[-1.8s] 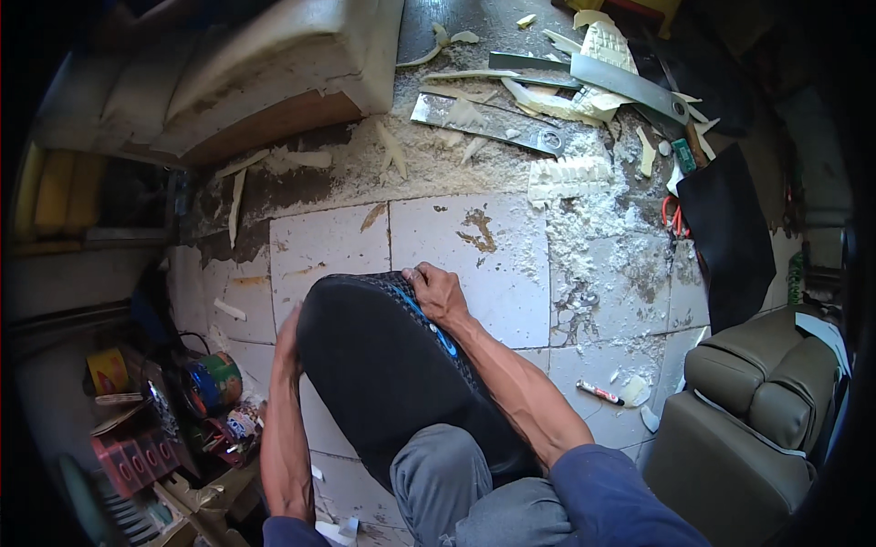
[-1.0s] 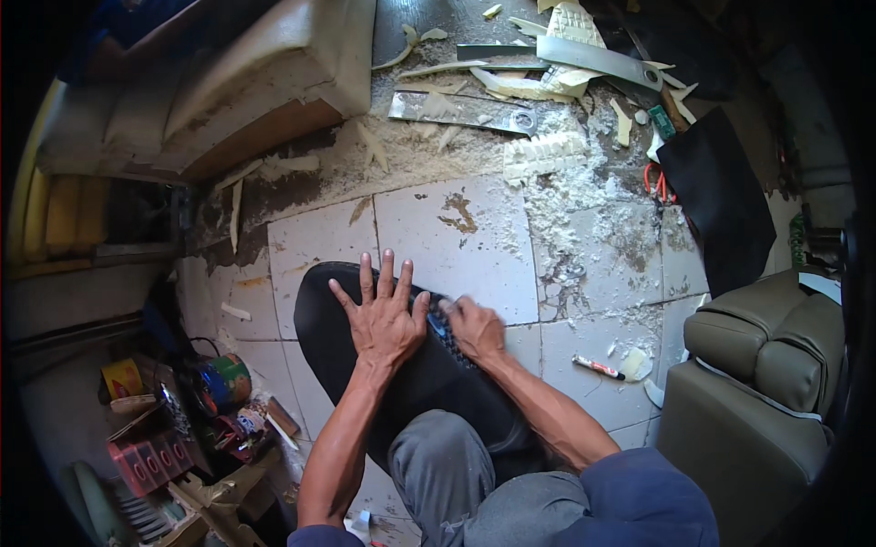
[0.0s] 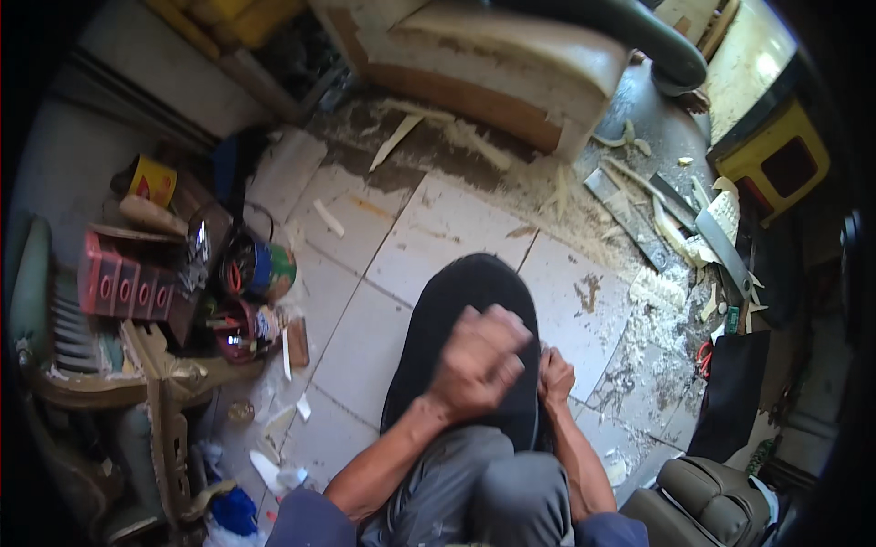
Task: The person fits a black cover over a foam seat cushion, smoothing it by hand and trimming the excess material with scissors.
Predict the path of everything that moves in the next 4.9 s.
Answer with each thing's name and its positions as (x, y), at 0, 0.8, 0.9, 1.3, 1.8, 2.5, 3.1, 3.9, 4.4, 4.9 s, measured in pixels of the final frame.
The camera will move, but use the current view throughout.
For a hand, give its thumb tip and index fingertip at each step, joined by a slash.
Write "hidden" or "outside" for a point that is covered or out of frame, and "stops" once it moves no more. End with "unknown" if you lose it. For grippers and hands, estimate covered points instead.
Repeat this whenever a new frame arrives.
foam seat cushion with black cover: (465, 376) (471, 367) (477, 371) (473, 385) (460, 408) (455, 415) (458, 414) (446, 403) (452, 413) (435, 366)
left hand: (512, 356)/(516, 334) (441, 317)/(410, 287) (436, 363)/(403, 337) (424, 374)/(399, 350) (399, 397)/(395, 378) (379, 435)/(384, 418) (357, 424)/(374, 421) (372, 409)/(366, 401) (475, 447)/(492, 421) (436, 347)/(443, 312)
right hand: (545, 345)/(545, 359) (539, 345)/(546, 348) (540, 347)/(547, 345) (540, 339)/(544, 343) (535, 405)/(531, 393) (544, 418)/(532, 421) (543, 421)/(530, 428) (523, 412)/(522, 412) stops

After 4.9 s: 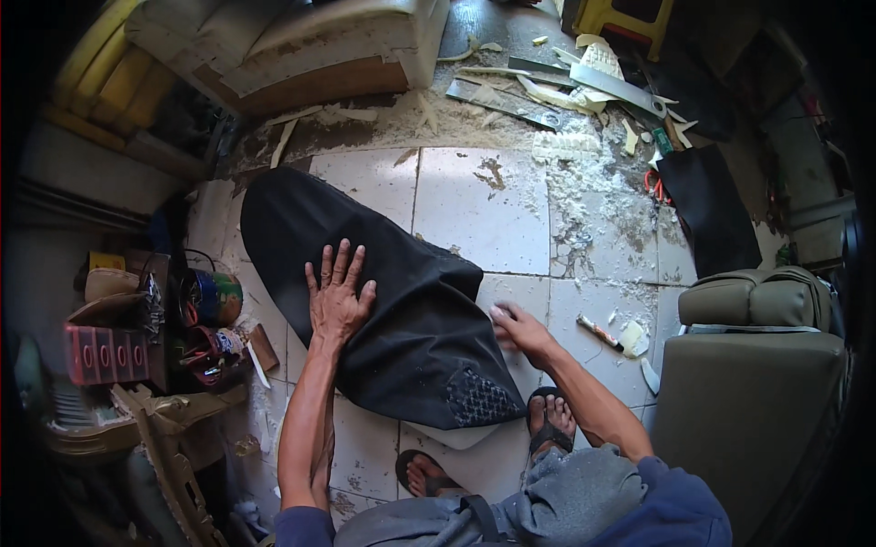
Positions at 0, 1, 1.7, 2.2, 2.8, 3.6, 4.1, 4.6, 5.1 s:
foam seat cushion with black cover: (376, 304) (385, 291) (376, 293) (370, 296) (389, 302) (373, 308) (383, 323) (403, 340) (416, 343)
left hand: (369, 285)/(359, 249) (405, 290)/(387, 255) (461, 387)/(441, 354) (477, 393)/(494, 376) (468, 444)/(474, 442) (362, 396)/(379, 376) (308, 393)/(327, 371) (352, 411)/(364, 396) (326, 359)/(348, 353)
right hand: (492, 314)/(491, 318) (519, 367)/(532, 372) (542, 388)/(532, 374) (548, 369)/(543, 373) (571, 363)/(569, 359) (486, 324)/(495, 320) (461, 290)/(469, 282) (483, 317)/(485, 309) (489, 281)/(484, 290)

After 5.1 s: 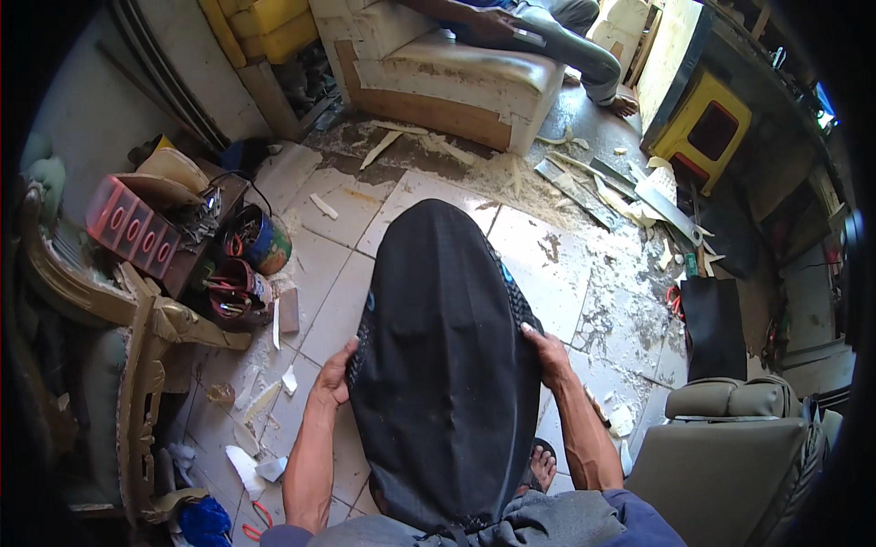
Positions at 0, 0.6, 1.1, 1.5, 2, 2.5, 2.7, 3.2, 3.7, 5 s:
foam seat cushion with black cover: (445, 362) (449, 347) (449, 341) (446, 355) (448, 359) (456, 362) (445, 367) (442, 364) (444, 344) (442, 297)
left hand: (357, 345)/(377, 349) (401, 221)/(396, 223) (419, 212)/(413, 208) (367, 331)/(391, 339) (358, 344)/(383, 356) (360, 369)/(373, 383) (349, 370)/(360, 380) (355, 370)/(350, 399) (372, 390)/(363, 393) (429, 208)/(433, 224)
right hand: (525, 332)/(516, 339) (473, 215)/(481, 209) (448, 206)/(447, 205) (513, 315)/(500, 335) (530, 331)/(512, 348) (540, 357)/(526, 383) (535, 359)/(521, 383) (531, 364)/(526, 382) (515, 377)/(514, 384) (433, 220)/(437, 238)

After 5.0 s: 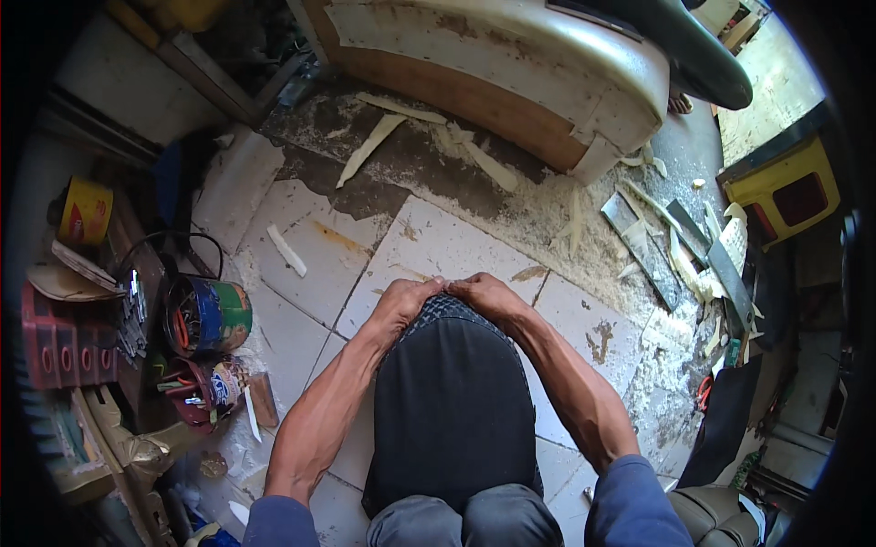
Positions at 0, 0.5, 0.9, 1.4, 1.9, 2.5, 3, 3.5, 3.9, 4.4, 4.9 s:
foam seat cushion with black cover: (452, 417) (465, 431) (477, 428) (455, 437) (448, 432) (442, 428) (460, 469) (455, 458) (470, 451) (480, 465) (482, 446)
left hand: (441, 278)/(446, 300) (504, 333)/(494, 315) (486, 296)/(457, 309) (431, 315)/(415, 311) (424, 355)/(398, 317) (388, 408)/(362, 372) (468, 492)/(494, 465) (446, 424)/(464, 384) (464, 471)/(436, 430) (434, 529)/(422, 493) (428, 535)/(430, 502)
right hand: (446, 286)/(448, 306) (450, 290)/(457, 299) (390, 480)/(373, 454) (483, 321)/(494, 324) (456, 355)/(475, 314) (492, 398)/(526, 354) (481, 381)/(507, 335) outside/(460, 538) (591, 467)/(597, 446) (619, 363)/(625, 348) (582, 326)/(583, 330)

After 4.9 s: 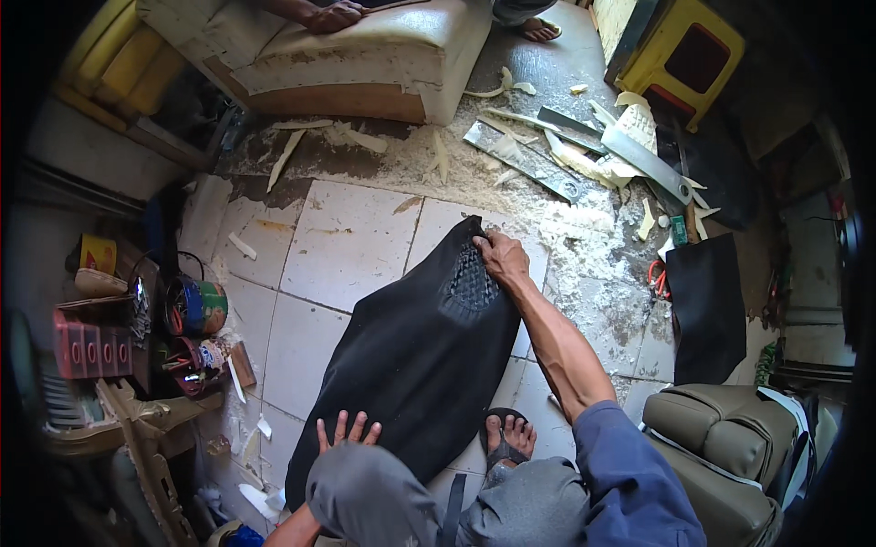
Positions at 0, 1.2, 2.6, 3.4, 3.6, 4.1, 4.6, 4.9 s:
foam seat cushion with black cover: (408, 362) (433, 347) (456, 363) (463, 342) (443, 337) (430, 352) (453, 341) (423, 354)
left hand: (385, 465)/(378, 428) (508, 303)/(487, 277) (501, 260)/(487, 269) (496, 260)/(484, 264) (427, 220)/(428, 221) (406, 300)/(406, 288) (332, 351)/(330, 330) (313, 474)/(294, 457)
right hand: (477, 239)/(487, 246) (513, 268)/(513, 277) (548, 359)/(544, 357) (443, 354)/(450, 330) (433, 313)/(441, 283) (472, 262)/(471, 262) (429, 320)/(428, 279) (428, 343)/(420, 312)

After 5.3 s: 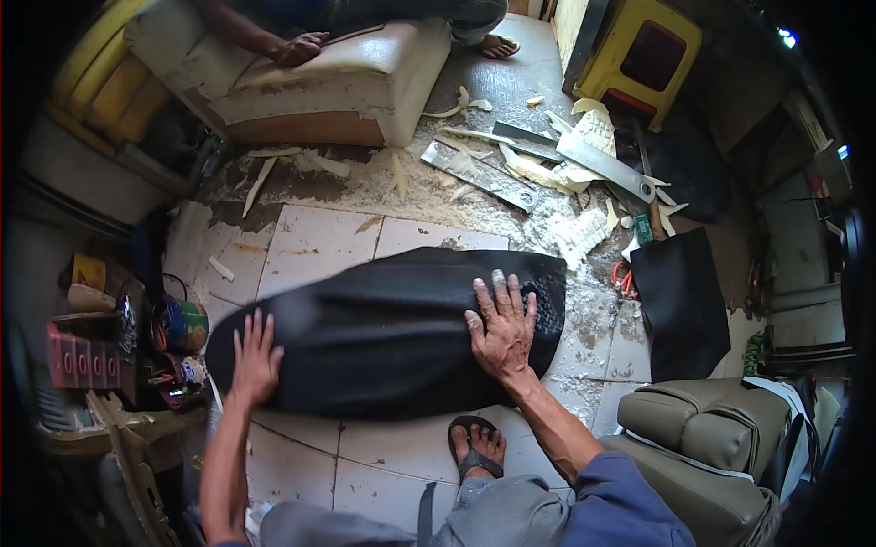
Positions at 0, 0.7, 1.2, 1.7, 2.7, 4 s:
foam seat cushion with black cover: (390, 332) (320, 321) (312, 296) stops
orange-handled scissors: (624, 283) (624, 283) (624, 283) (624, 283) (602, 283) (535, 343)
left hand: (276, 353)/(265, 319) (300, 284)/(281, 258) (277, 260)/(263, 234) (403, 431)/(390, 411) (306, 256)/(288, 234) (403, 409)/(413, 405)
right hand: (465, 318)/(476, 286) (292, 321)/(277, 281) (281, 274)/(278, 249) (592, 318)/(604, 303) (588, 312)/(601, 299) (535, 340)/(530, 325)

